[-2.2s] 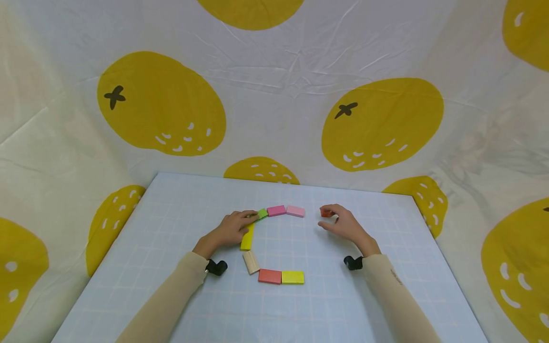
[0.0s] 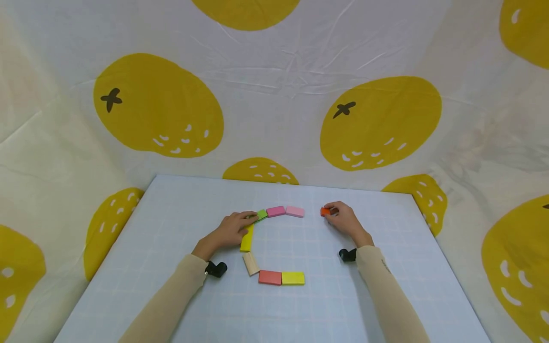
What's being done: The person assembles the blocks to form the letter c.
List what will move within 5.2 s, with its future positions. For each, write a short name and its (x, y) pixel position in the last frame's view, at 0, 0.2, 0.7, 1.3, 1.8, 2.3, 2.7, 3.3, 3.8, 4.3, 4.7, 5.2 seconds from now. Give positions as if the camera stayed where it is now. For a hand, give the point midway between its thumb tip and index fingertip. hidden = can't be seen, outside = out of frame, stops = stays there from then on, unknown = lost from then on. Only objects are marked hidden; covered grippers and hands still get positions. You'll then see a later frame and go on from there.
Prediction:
small orange square block: (325, 212) (325, 212) (321, 221) (312, 240) (313, 248) (313, 257) (311, 264) (310, 270) stops
right hand: (326, 213) (325, 214) (320, 223) (311, 242) (311, 250) (312, 260) (310, 267) (310, 273) stops

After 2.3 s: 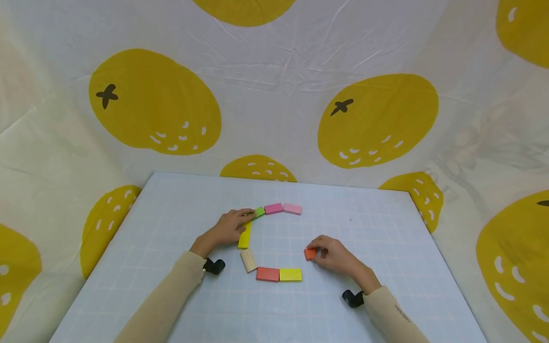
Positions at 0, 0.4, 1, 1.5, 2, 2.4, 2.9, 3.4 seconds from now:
small orange square block: (311, 254) (308, 261) (308, 267) stops
right hand: (309, 257) (307, 265) (307, 270) (307, 272) (306, 274) (306, 271) stops

